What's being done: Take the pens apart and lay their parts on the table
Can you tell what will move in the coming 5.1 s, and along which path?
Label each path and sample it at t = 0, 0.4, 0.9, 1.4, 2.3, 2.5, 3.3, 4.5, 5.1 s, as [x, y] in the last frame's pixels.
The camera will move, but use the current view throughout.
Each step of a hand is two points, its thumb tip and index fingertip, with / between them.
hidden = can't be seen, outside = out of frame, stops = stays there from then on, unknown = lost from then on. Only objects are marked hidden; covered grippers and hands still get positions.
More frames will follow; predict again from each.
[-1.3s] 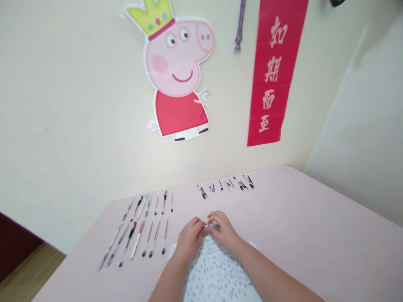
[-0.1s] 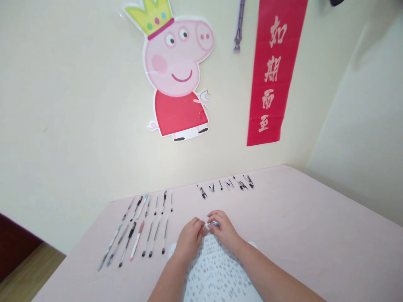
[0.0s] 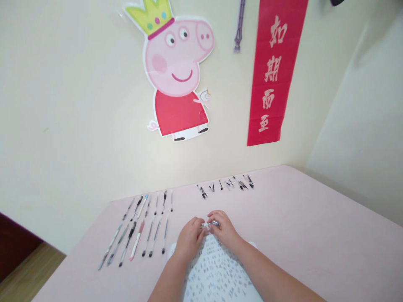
white pen barrel: [205, 225] [204, 224] [203, 223] [203, 223] [205, 225] [200, 225] [196, 226] [209, 227] [205, 225]
black ink refill with white end: hidden hidden hidden hidden hidden hidden [224, 214] [216, 215] hidden
left hand: [203, 229]/[206, 228] [200, 228]/[204, 228] [199, 226]/[203, 227] [199, 228]/[203, 228] [199, 229]/[206, 227] [198, 229]/[204, 227] [197, 226]/[202, 224] [206, 233]/[210, 219] [196, 222]/[197, 216]
right hand: [213, 226]/[208, 225] [213, 225]/[209, 223] [212, 227]/[209, 226] [213, 226]/[207, 222] [212, 224]/[208, 226] [214, 225]/[210, 226] [238, 214]/[235, 216] [221, 229]/[220, 231] [209, 231]/[207, 220]

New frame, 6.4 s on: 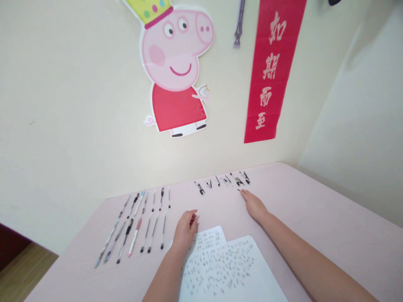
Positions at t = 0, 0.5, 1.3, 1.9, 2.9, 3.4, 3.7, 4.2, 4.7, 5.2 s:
black ink refill with white end: hidden [254, 190] hidden hidden [274, 192] stops
right hand: [250, 201]/[240, 192] [265, 201]/[255, 192] [273, 196]/[266, 187] [268, 193]/[259, 184] [239, 181]/[239, 179] [235, 179]/[238, 179] [235, 180]/[235, 180] [236, 180]/[235, 181] [234, 179]/[234, 180] [237, 179]/[237, 178]

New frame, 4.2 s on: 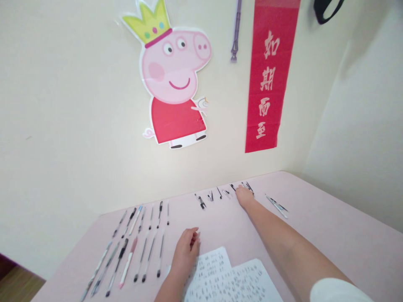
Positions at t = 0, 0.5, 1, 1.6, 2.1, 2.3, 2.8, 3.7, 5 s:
right hand: [239, 192]/[237, 193] [237, 191]/[237, 191] [240, 192]/[239, 190] [214, 246]/[212, 244] [253, 197]/[249, 196] [250, 195]/[248, 198] [245, 194]/[243, 196] [225, 219]/[221, 218] [212, 249]/[210, 253]

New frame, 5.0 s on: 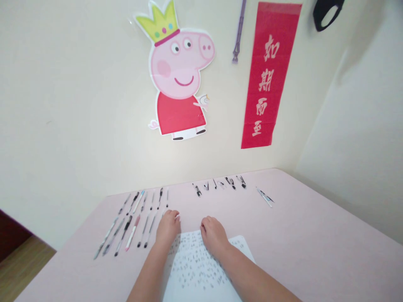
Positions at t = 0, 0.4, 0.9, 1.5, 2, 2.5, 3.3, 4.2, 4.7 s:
clear pen barrel: [150, 230] [157, 225] [165, 218] [193, 218] [189, 222] [188, 222] stops
left hand: [177, 217]/[179, 216] [163, 219]/[163, 213] [161, 219]/[165, 211] [193, 223]/[199, 218] [197, 224]/[199, 224] [198, 224]/[199, 227] [200, 224]/[199, 228] [195, 223]/[197, 219] [193, 222]/[195, 223]
right hand: [204, 226]/[202, 229] [205, 225]/[202, 228] [206, 224]/[202, 226] [206, 218]/[203, 213] [204, 221]/[200, 219] [204, 222]/[199, 222] [203, 222]/[199, 223] [205, 221]/[201, 219] [210, 218]/[208, 218]

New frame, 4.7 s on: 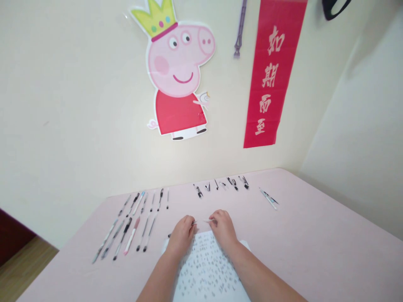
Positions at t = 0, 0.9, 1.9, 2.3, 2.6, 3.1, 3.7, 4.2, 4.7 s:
clear pen barrel: [185, 227] [187, 217] [191, 217] stops
translucent pen cap: [207, 221] [197, 228] stops
left hand: [194, 226]/[195, 227] [182, 211]/[185, 212] [187, 215]/[188, 214] stops

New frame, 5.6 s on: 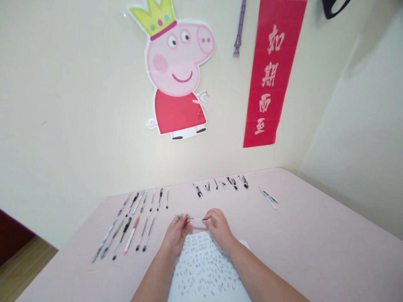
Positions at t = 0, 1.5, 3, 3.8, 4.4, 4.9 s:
clear pen barrel: [191, 218] [186, 216] [189, 217] [184, 215] [183, 218] [196, 223]
thin black ink refill: hidden hidden hidden [195, 218] [206, 216] [202, 215]
left hand: [186, 216]/[186, 216] [183, 216]/[183, 215] [196, 219]/[196, 213] [187, 213]/[187, 211] [187, 214]/[186, 217] [199, 222]/[199, 222]
right hand: [206, 221]/[205, 222] [211, 220]/[209, 219] [203, 225]/[200, 226] [206, 222]/[203, 224] [218, 219]/[216, 220] [202, 227]/[199, 226]

